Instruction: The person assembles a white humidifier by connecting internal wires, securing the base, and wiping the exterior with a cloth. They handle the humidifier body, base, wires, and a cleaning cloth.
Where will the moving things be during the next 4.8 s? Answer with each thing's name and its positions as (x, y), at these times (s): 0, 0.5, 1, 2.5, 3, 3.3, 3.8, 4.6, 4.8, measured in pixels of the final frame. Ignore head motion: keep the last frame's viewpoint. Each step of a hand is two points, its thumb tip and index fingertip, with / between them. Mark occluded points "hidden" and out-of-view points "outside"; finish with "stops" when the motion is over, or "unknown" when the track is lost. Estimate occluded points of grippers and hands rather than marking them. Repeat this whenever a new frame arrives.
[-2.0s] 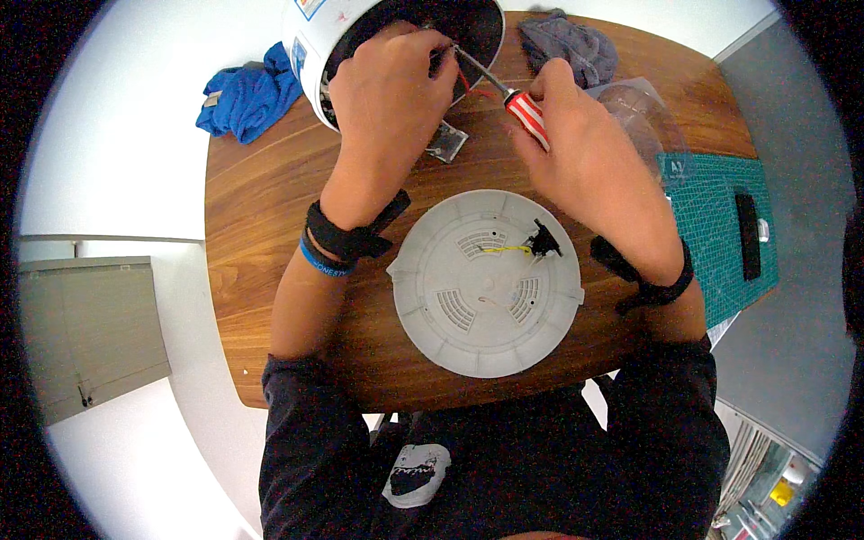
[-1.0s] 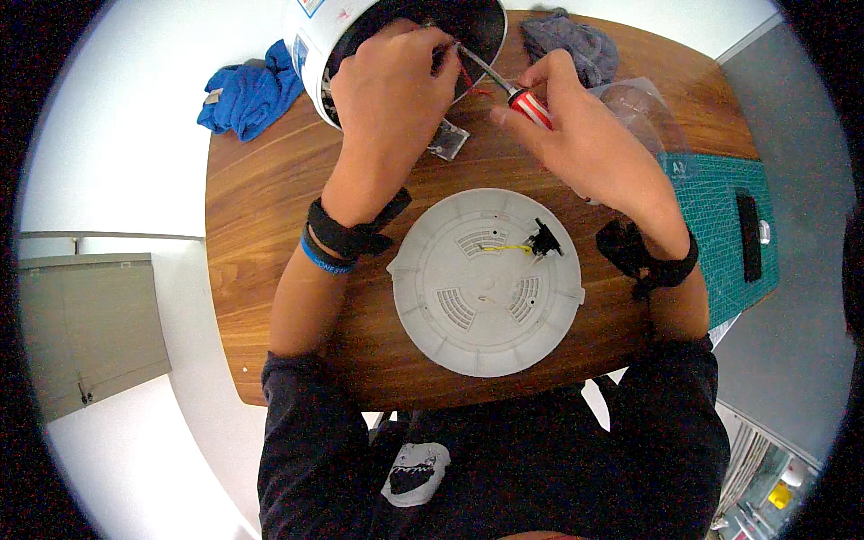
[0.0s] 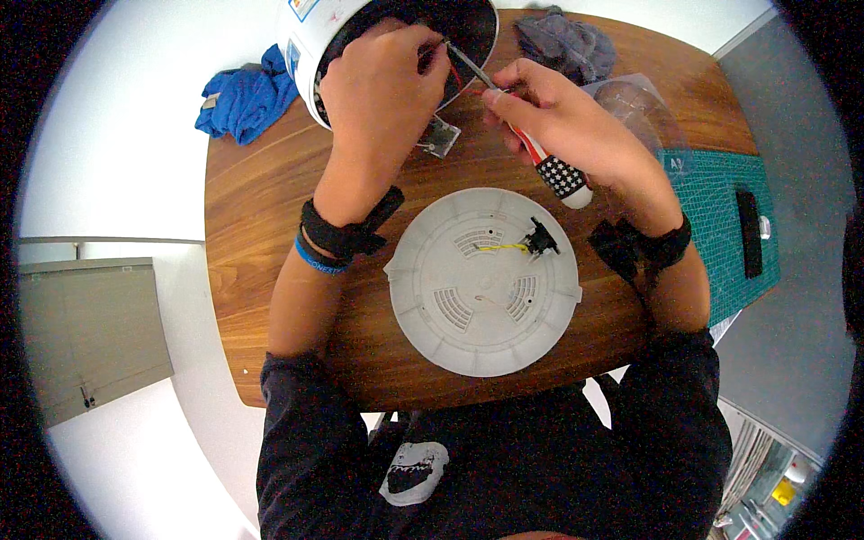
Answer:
red and white screwdriver: (531, 146) (534, 136) (528, 147) (511, 137) (519, 200) stops
left hand: (446, 50)/(430, 41) (449, 47)/(430, 38) (444, 46)/(427, 37) (440, 68)/(429, 32) (402, 77)/(403, 35) (410, 65)/(418, 41) (406, 63)/(421, 47) (403, 66)/(418, 48) (398, 74)/(416, 59)
right hand: (481, 95)/(487, 100) (482, 86)/(481, 99) (477, 93)/(467, 110) (513, 153)/(511, 126) (480, 57)/(470, 23) (462, 51)/(454, 35) (462, 52)/(464, 38) (486, 181)/(467, 164) (511, 176)/(494, 162)

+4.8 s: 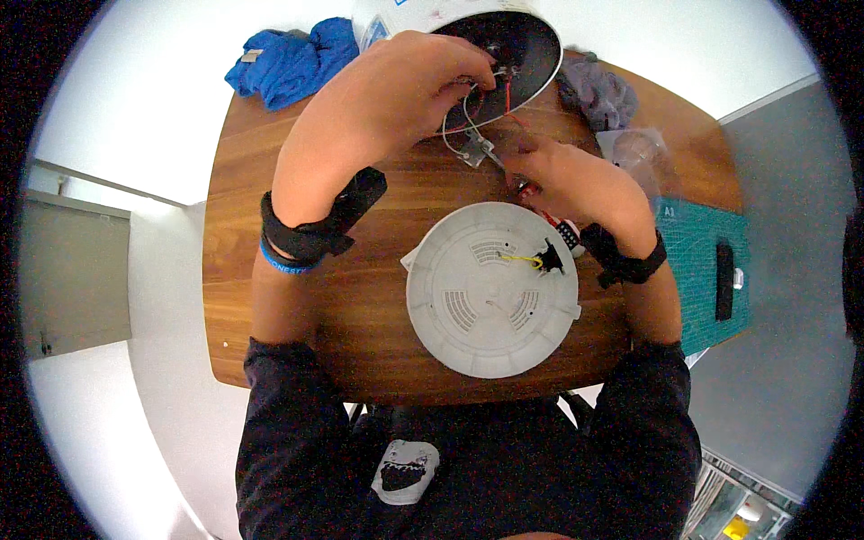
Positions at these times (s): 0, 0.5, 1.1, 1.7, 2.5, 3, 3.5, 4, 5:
small wired metal plate: (475, 150) (475, 150) (471, 158) (491, 133) (497, 125) (478, 122) (466, 124) (468, 123) (455, 121)
left hand: (467, 84)/(485, 74) (460, 92)/(477, 90) (424, 125)/(430, 118) (438, 182)/(425, 169) (478, 161)/(464, 145) (422, 154)/(415, 154) (415, 180)/(412, 174) (433, 161)/(431, 156) (425, 157)/(419, 155)
right hand: (529, 199)/(515, 183) (506, 156)/(471, 142) (494, 164)/(470, 141) (516, 145)/(506, 129) (524, 123)/(508, 112) (503, 127)/(492, 114) (498, 124)/(479, 111) (494, 113)/(478, 110) (493, 117)/(487, 116)

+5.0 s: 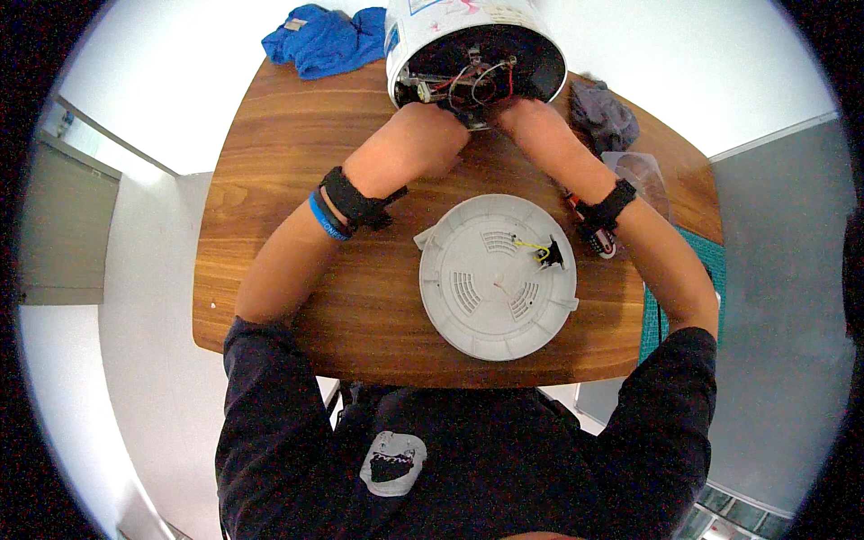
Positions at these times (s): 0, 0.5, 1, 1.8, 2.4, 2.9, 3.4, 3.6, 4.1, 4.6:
round white plastic base: (497, 277) (497, 277) (495, 277) (503, 244) (496, 232) (488, 227) (494, 230) (488, 249) (487, 248) (461, 224)
gray cloth: (603, 116) (603, 116) (603, 116) (603, 116) (603, 116) (593, 109) (635, 118) (490, 195) (478, 213) (505, 211)
small wired metal plate: (475, 123) (491, 135) stops
left hand: (443, 151)/(437, 149) (455, 164)/(452, 155) (468, 207)/(468, 189) (448, 179)/(463, 163) (430, 174)/(442, 160) (430, 174)/(443, 154) (440, 180)/(448, 161) (443, 180)/(453, 156) (439, 181)/(447, 167) (409, 168)/(418, 156)
right hand: (509, 126)/(502, 124) (527, 182)/(510, 161) (560, 239)/(546, 217) (575, 258)/(554, 211) (579, 253)/(551, 214) (595, 132)/(597, 95) (646, 148)/(656, 105) (488, 258)/(463, 216) (475, 264)/(440, 246) (542, 238)/(515, 223)

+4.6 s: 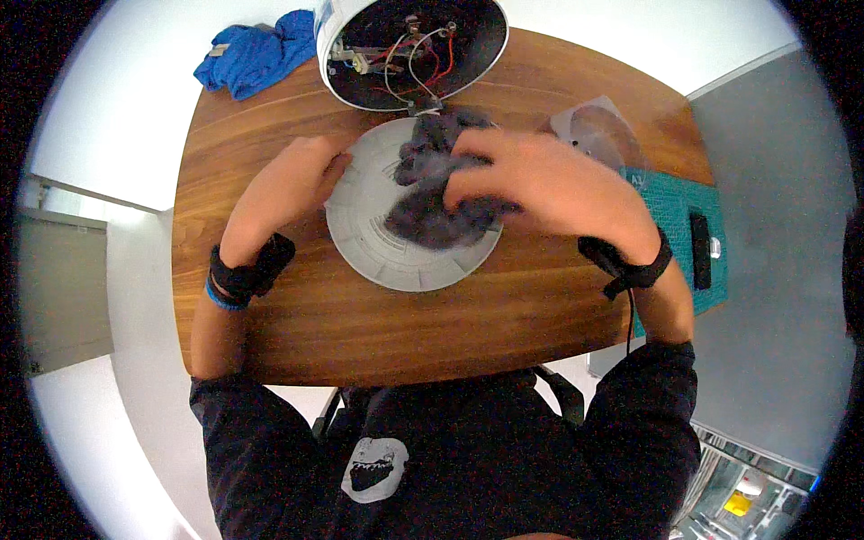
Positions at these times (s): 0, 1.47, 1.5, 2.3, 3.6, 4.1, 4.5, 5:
gray cloth: (445, 182) (517, 111) stops
left hand: (347, 159)/(357, 145) (402, 205)/(426, 200) (401, 204)/(425, 201) (409, 206)/(432, 191) stops
right hand: (496, 204)/(458, 192) (587, 156)/(587, 148) (588, 156)/(588, 148) (590, 161)/(590, 150) (590, 152)/(593, 140) (598, 178)/(594, 165) (597, 177)/(593, 169) (598, 161)/(595, 151)

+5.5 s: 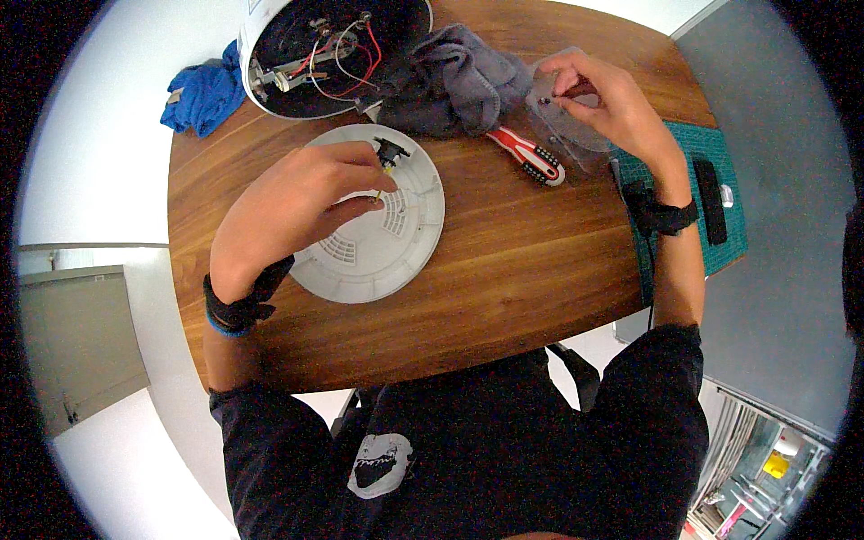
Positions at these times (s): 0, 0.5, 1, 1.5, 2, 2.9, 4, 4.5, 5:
yellow wire: (383, 181) (384, 182) (382, 181) (382, 173) (383, 172) (391, 168) stops
right hand: (564, 103)/(549, 78) (569, 137)/(558, 124) (565, 107)/(560, 98) (542, 115)/(540, 98) (572, 128)/(568, 117) (581, 104)/(577, 96) (582, 135)/(579, 126) (579, 121)/(573, 116) (573, 109)/(569, 101)

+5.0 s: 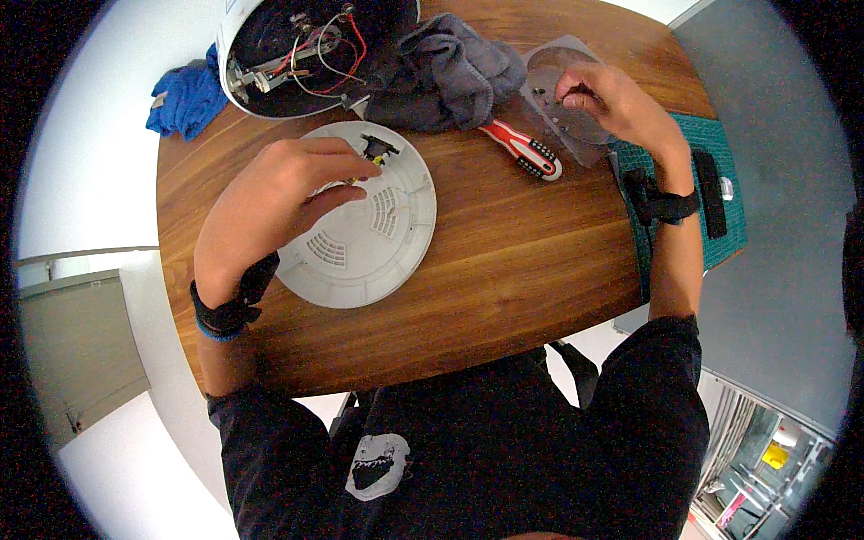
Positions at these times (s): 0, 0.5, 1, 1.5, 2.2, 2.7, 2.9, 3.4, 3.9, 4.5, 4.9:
yellow wire: (377, 162) (365, 159) (366, 146) (365, 146) (365, 146) (369, 145) (369, 145) (371, 148) (375, 148) (380, 142) (381, 137)
left hand: (352, 194)/(366, 173) (345, 153)/(363, 139) (357, 121)/(352, 100) (356, 125)/(356, 108) (357, 127)/(355, 113) (360, 127)/(357, 113) (360, 129)/(358, 114) (355, 134)/(354, 124) (360, 137)/(346, 133) (322, 109)/(309, 104) (322, 181)/(322, 155)
right hand: (568, 100)/(564, 92) (518, 92)/(524, 76) (366, 87)/(368, 68) (374, 110)/(377, 96) (373, 113)/(380, 100) (368, 115)/(384, 105) (366, 116)/(383, 104) (371, 118)/(374, 103) (373, 118)/(371, 106) (376, 117)/(371, 104) (387, 102)/(377, 92)

